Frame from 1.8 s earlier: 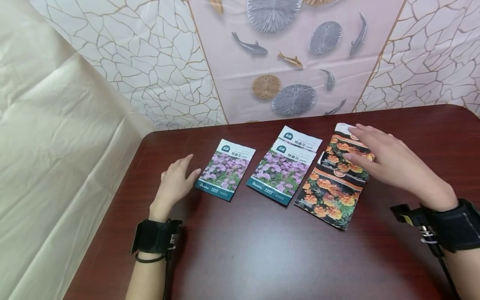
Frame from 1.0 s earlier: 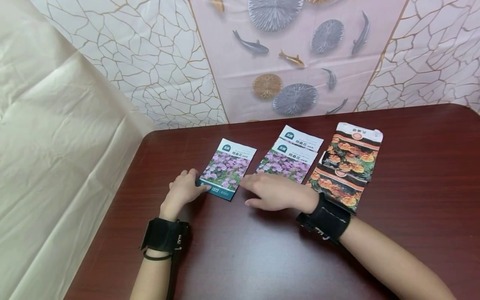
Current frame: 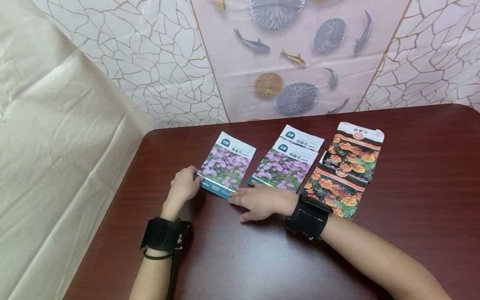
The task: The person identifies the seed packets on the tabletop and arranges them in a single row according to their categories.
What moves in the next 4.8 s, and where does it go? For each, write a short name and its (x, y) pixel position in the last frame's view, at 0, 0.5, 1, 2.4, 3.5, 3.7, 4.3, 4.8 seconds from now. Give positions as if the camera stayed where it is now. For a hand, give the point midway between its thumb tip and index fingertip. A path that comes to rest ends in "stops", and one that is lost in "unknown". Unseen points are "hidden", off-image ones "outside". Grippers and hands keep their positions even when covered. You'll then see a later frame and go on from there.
purple flower seed packet: (226, 165) (220, 159) (182, 157) (164, 175) stops
left hand: (206, 174) (199, 166) (166, 166) (152, 182) (180, 180) (181, 179) (199, 172) (221, 173)
right hand: (239, 209) (237, 200) (226, 212) (228, 226) (231, 232) (235, 226) (259, 196) (279, 189)

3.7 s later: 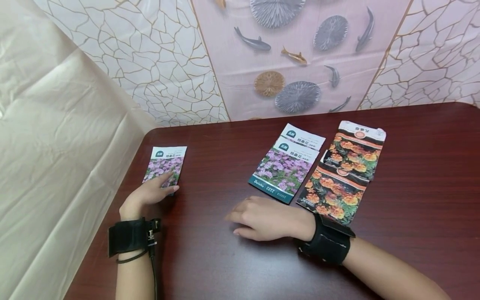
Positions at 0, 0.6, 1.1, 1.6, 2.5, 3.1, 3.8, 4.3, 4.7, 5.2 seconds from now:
purple flower seed packet: (283, 170) (283, 170) (283, 170) (283, 170) (282, 168) (271, 170) (264, 176) (260, 163) (259, 158) (266, 160)
left hand: (182, 178) (199, 171) (222, 172) unknown
right hand: (235, 225) (259, 195) (280, 188) (288, 199) (293, 194) (283, 193) (281, 208) (283, 200) (290, 183) (297, 176)

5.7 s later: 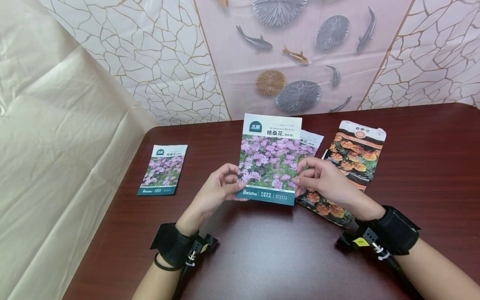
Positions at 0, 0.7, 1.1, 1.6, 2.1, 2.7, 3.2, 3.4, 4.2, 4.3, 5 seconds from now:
purple flower seed packet: (269, 159) (256, 157) (239, 154) (220, 155) (209, 165) (207, 170) (206, 170) (206, 170) (202, 168) stops
left hand: (248, 179) (236, 176) (221, 173) (204, 172) (197, 177) (193, 181) (213, 181) (220, 187) (215, 185) stops
right hand: (299, 176) (289, 174) (272, 173) (247, 173) (236, 193) (233, 211) unknown

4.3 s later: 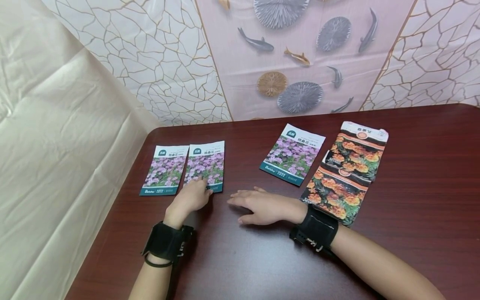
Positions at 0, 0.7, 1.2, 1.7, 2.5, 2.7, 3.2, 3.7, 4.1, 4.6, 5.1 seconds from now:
left hand: (216, 185) (214, 184) (224, 180) (241, 182) (250, 193) (251, 194) (252, 196) unknown
right hand: (238, 210) (250, 197) (261, 182) (286, 164) (315, 155) (318, 154) (316, 158) (309, 165) (299, 179) stops

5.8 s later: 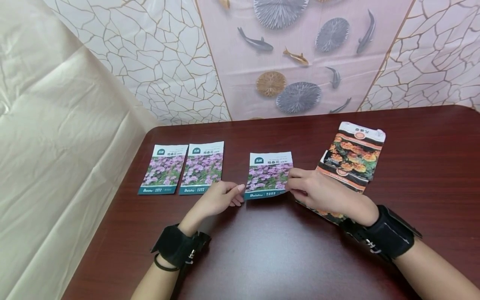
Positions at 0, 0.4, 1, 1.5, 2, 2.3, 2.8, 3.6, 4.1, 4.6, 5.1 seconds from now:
purple flower seed packet: (268, 175) (265, 180) (266, 172) (264, 161) (264, 158) (263, 156) (261, 155) (257, 155) (252, 165) (248, 169) (247, 167)
left hand: (249, 192) (250, 194) (250, 186) (247, 181) (245, 179) (245, 178) (244, 177) (229, 162) (228, 166) (253, 201) (254, 206)
right hand: (293, 193) (291, 200) (291, 203) (294, 200) (295, 174) (293, 168) (290, 168) (283, 165) (274, 168) (274, 173) (273, 179)

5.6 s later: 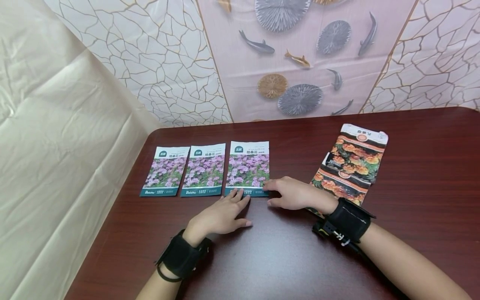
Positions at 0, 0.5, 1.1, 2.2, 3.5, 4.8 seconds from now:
right hand: (269, 195) (269, 195) (271, 196) (314, 165) (377, 170) (381, 158)

